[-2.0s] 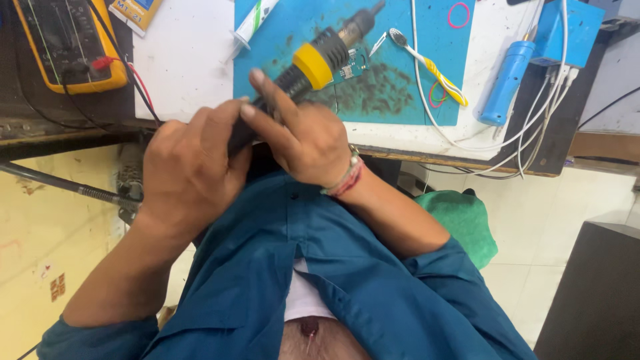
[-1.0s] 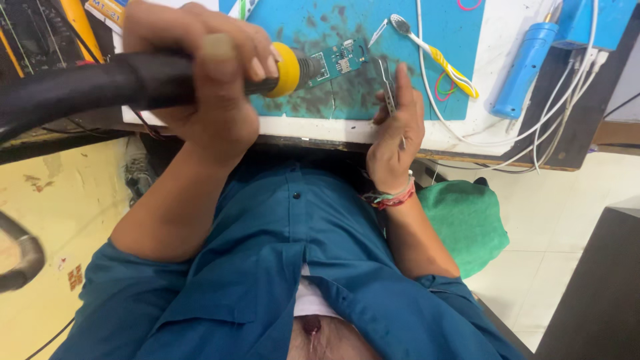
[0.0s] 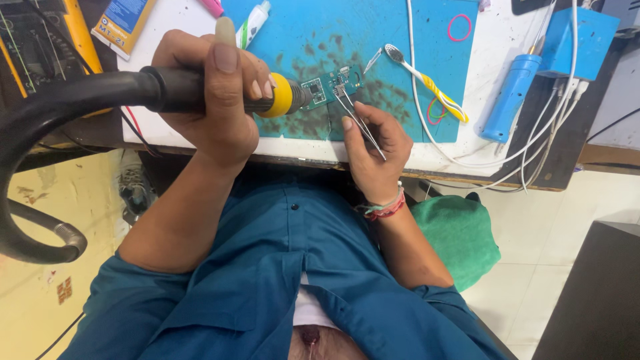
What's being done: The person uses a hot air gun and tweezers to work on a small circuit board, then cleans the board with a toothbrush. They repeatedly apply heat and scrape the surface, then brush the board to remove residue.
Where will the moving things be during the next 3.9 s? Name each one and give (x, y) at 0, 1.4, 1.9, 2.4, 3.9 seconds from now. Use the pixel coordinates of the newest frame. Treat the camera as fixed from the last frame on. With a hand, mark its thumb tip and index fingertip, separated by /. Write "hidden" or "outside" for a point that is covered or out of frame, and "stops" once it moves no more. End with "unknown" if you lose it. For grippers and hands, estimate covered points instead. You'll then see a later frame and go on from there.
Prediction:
metal tweezers: (361, 124) (350, 132) stops
left hand: (225, 48)/(223, 66) (221, 57)/(220, 62) (224, 59)/(227, 64) (227, 59)/(227, 67) (228, 63)/(227, 67)
right hand: (349, 121)/(358, 107) (338, 124)/(344, 119) stops

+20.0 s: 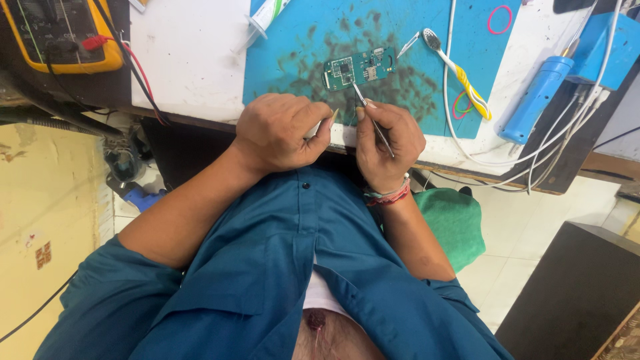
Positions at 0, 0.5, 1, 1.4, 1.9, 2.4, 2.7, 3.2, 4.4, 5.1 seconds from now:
metal tweezers: (374, 120) (374, 119) (374, 120) (373, 120) (372, 120) (372, 120) (381, 117) (390, 115) (408, 114) (395, 116)
small green circuit board: (360, 68) (360, 68) (360, 68) (360, 68) (360, 68) (360, 68) (360, 68) (355, 67) (340, 66) (340, 66)
left hand: (329, 117)/(321, 118) (329, 116)/(321, 117) (328, 116)/(320, 117) (328, 117)/(320, 118) (328, 117)/(320, 117) (328, 117)/(320, 118) (327, 116)/(323, 107) (337, 109)/(337, 69) (271, 90)/(241, 50) outside
right hand: (362, 109)/(369, 107) (362, 108)/(370, 107) (361, 109)/(369, 107) (361, 109)/(369, 107) (360, 109)/(368, 107) (360, 110)/(368, 107) (369, 107)/(379, 106) (380, 108)/(392, 103) (396, 111)/(412, 102) (382, 116)/(390, 98)

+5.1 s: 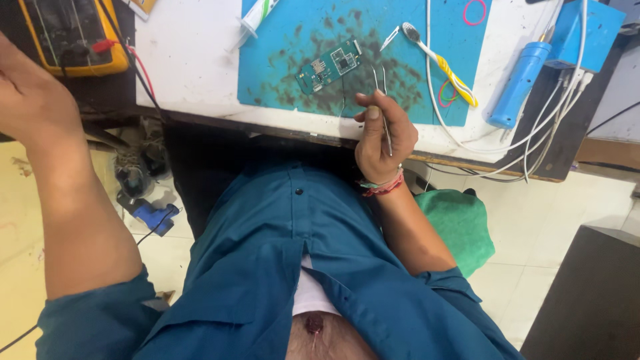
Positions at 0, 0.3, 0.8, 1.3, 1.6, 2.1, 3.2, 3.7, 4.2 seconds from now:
black hot air gun with yellow collar: hidden (42, 38) (291, 79) (237, 59) (243, 38) (251, 51) (256, 55) stops
metal tweezers: (384, 108) (344, 129) (285, 92) (359, 88) (393, 86) (379, 82) (373, 84) stops
left hand: outside/(20, 43) (77, 57)/(45, 24) (268, 190)/(258, 173) (212, 96)/(201, 44) (205, 35)/(203, 24) (221, 37)/(219, 33) (225, 37)/(223, 32) stops
right hand: (372, 108)/(378, 91) (329, 132)/(330, 122) (276, 104)/(267, 84) (292, 114)/(297, 96) (385, 87)/(396, 58) (369, 82)/(376, 62) (363, 84)/(369, 68) (362, 85)/(369, 69) (360, 73)/(366, 56)

